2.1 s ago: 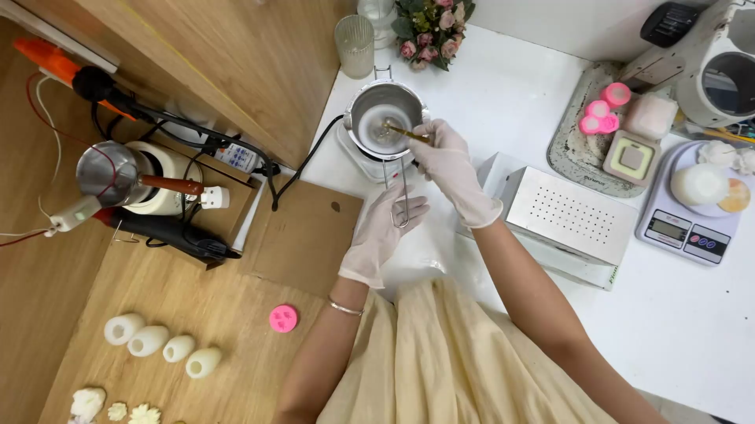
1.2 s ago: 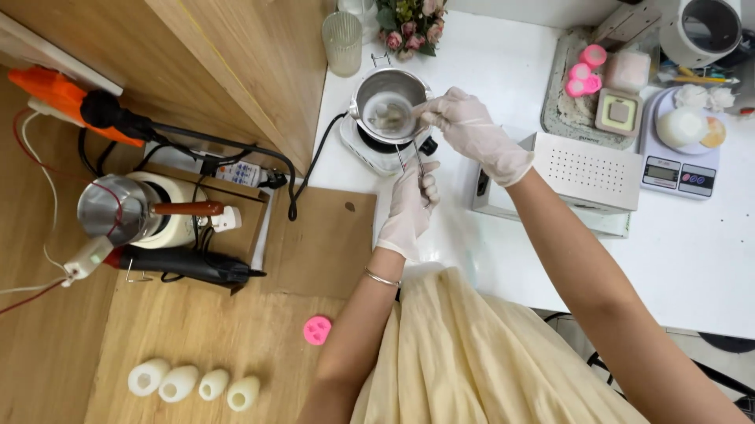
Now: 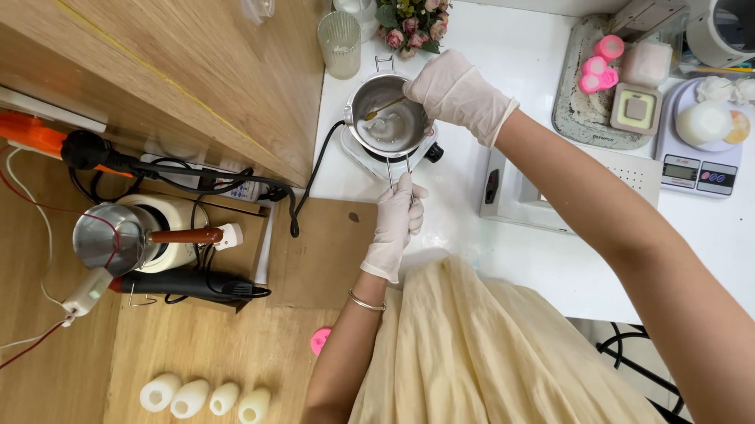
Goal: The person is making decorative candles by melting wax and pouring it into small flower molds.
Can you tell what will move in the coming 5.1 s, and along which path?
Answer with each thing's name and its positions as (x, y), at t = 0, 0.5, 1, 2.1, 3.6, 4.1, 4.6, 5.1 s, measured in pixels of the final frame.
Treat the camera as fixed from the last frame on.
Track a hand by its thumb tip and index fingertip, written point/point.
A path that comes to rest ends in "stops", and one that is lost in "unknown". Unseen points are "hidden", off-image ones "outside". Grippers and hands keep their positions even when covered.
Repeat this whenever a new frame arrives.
gold stirring spoon: (387, 105) (404, 89) (420, 108) (426, 140) hidden (407, 124) (422, 118) (426, 104)
left hand: (404, 174)/(418, 195) (402, 176)/(418, 193) (414, 176)/(421, 191) (416, 177)/(423, 199) (383, 173)/(387, 193) (377, 176)/(381, 196) (411, 178)/(425, 195) (413, 183)/(426, 197)
right hand: (427, 95)/(421, 90) (446, 83)/(442, 82) (454, 106)/(457, 110) (452, 146)/(454, 140) (392, 102)/(402, 97) (432, 109)/(444, 104) (453, 123)/(451, 120) (451, 118)/(452, 115)

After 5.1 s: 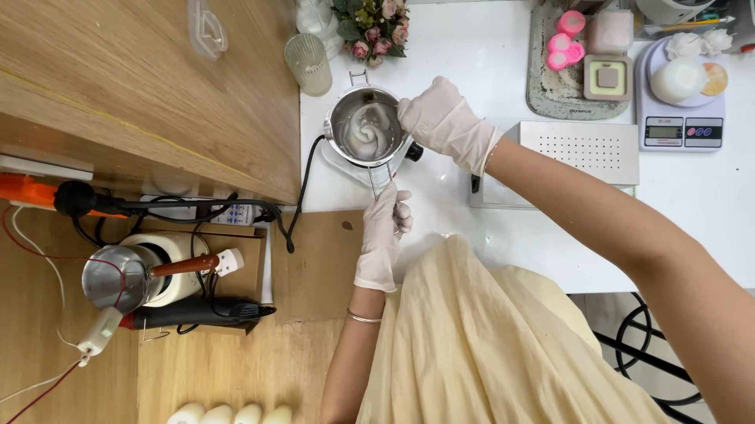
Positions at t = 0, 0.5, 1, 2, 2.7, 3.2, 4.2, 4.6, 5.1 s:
steel melting pot with wire handle: (367, 127) (368, 126) (370, 125) (364, 124) (359, 122) (359, 124) (361, 123) (355, 126) (340, 114)
gold stirring spoon: (390, 107) (383, 102) (364, 90) (385, 104) (391, 133) (391, 113) (383, 125) (370, 143) (360, 125)
left hand: (390, 186)/(405, 197) (389, 186)/(401, 199) (385, 186)/(395, 200) (389, 178)/(400, 191) (389, 176)/(402, 189) (389, 177)/(406, 188) (392, 176)/(407, 188) (390, 185)/(399, 181) (371, 223)/(351, 211)
right hand: (417, 117)/(417, 114) (392, 95)/(408, 97) (393, 29)/(396, 35) (422, 79)/(423, 95) (406, 117)/(413, 122) (400, 95)/(409, 101) (393, 121)/(404, 122) (384, 142)/(400, 144) (571, 226)/(563, 221)

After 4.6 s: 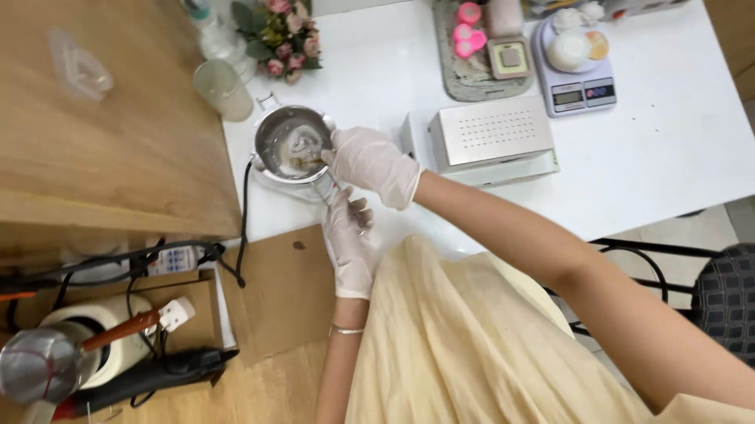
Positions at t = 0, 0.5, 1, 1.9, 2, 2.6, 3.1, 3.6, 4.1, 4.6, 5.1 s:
round white silicone mold: (567, 49) (567, 49) (567, 49) (568, 42) (563, 41) (612, 87) (554, 157) (444, 221) (349, 258) (329, 269) (412, 204)
left hand: (340, 197)/(349, 190) (325, 240)/(302, 232) (558, 189)/(557, 178) (599, 183)/(586, 173) (602, 185)/(586, 176) (631, 123)/(587, 115) (588, 148)/(560, 126) (448, 230)/(423, 213) (343, 269)/(330, 256) (299, 279)/(301, 264) (392, 195)/(396, 181)
right hand: (324, 155)/(341, 154) (516, 200)/(509, 196) (611, 217)/(605, 207) (579, 55)/(627, 9) (573, 54)/(616, 10) (637, 105)/(672, 39) (611, 138)/(609, 122) (469, 204)/(471, 200) (339, 157)/(336, 147) (269, 132)/(281, 141) (433, 190)/(423, 191)

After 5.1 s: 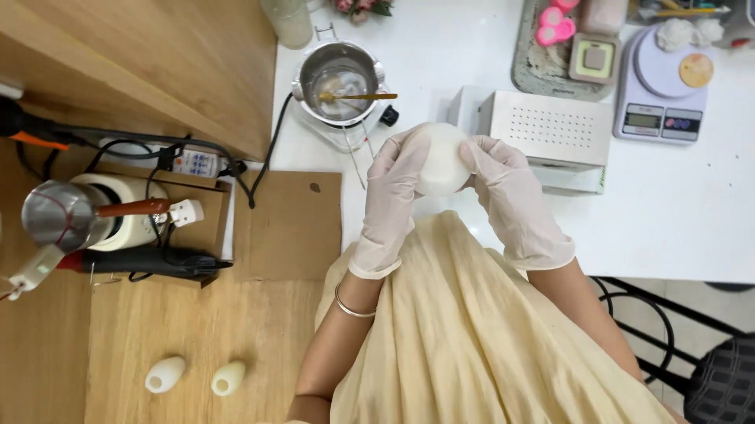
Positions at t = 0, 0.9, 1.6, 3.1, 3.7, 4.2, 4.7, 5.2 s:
round white silicone mold: (438, 159) (536, 169) (625, 163) (640, 106) stops
pale pink rectangular silicone mold: (603, 14) hidden hidden outside (601, 119) (605, 135) (582, 151) (586, 153)
left hand: (420, 142)/(427, 132) (545, 169)/(528, 136) (616, 146)/(606, 137) (677, 141)/(653, 84) (662, 98)/(612, 75) (667, 111)/(632, 86) (648, 106)/(629, 101) (664, 110)/(639, 101)
right hand: (463, 145)/(452, 147) (569, 161)/(551, 159) (659, 162)/(642, 158) outside (638, 139)/outside (624, 164)/outside (671, 139)/(650, 124) (666, 141)/(647, 131)

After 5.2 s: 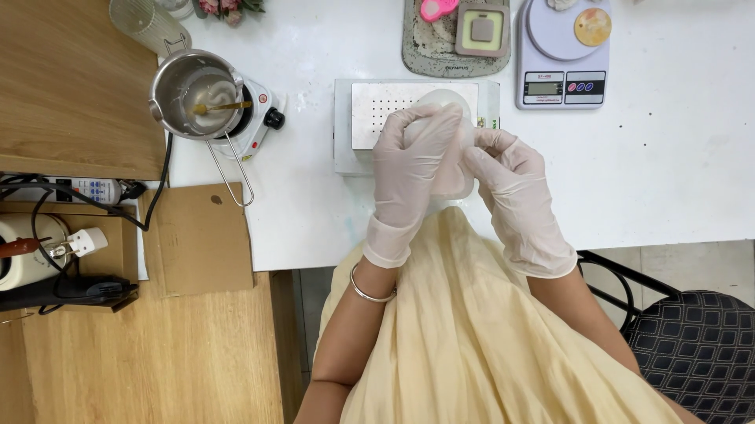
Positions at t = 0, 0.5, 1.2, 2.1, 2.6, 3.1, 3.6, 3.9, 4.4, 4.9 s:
pale pink rectangular silicone mold: (446, 153) (455, 149) (398, 145) (390, 120) (392, 129) (388, 123) (375, 117) (371, 124) stops
small round bright pink mold: hidden hidden hidden hidden outside (483, 1) (413, 154) (417, 153) (428, 159) (469, 163)
left hand: (451, 120)/(438, 109) (462, 130)/(444, 104) (409, 127)/(394, 112) (423, 134)/(372, 90) (428, 169)/(365, 84) (418, 155)/(369, 77) (401, 143)/(353, 70) (398, 155)/(353, 75) (402, 192)/(337, 138) (469, 159)/(464, 140)
right hand: (470, 149)/(463, 137) (487, 141)/(477, 131) (471, 151)/(513, 94) (476, 118)/(497, 55) outside outside (418, 171)/(424, 127) (426, 178)/(434, 136) (417, 186)/(423, 138) (490, 171)/(490, 135)

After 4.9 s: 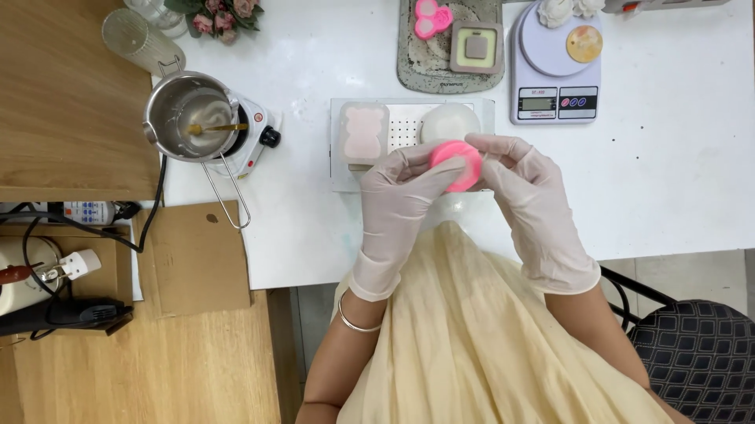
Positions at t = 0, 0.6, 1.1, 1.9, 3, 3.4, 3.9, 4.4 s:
small round bright pink mold: (455, 166) (450, 187) (400, 225) (369, 257) (325, 205) stops
small thin craft knife: hidden hidden hidden outside (341, 211) (348, 210) (344, 212) (340, 219)
left hand: (452, 162)/(448, 143) (466, 179)/(460, 171) (408, 216)/(401, 209) (399, 253)/(364, 236) (335, 224)/(320, 189) (339, 219)/(323, 189) stops
right hand: (474, 173)/(473, 139) (513, 169)/(503, 169) outside outside (355, 221)/(342, 206) (367, 217)/(350, 203) (364, 224)/(346, 209) (363, 240)/(341, 216)

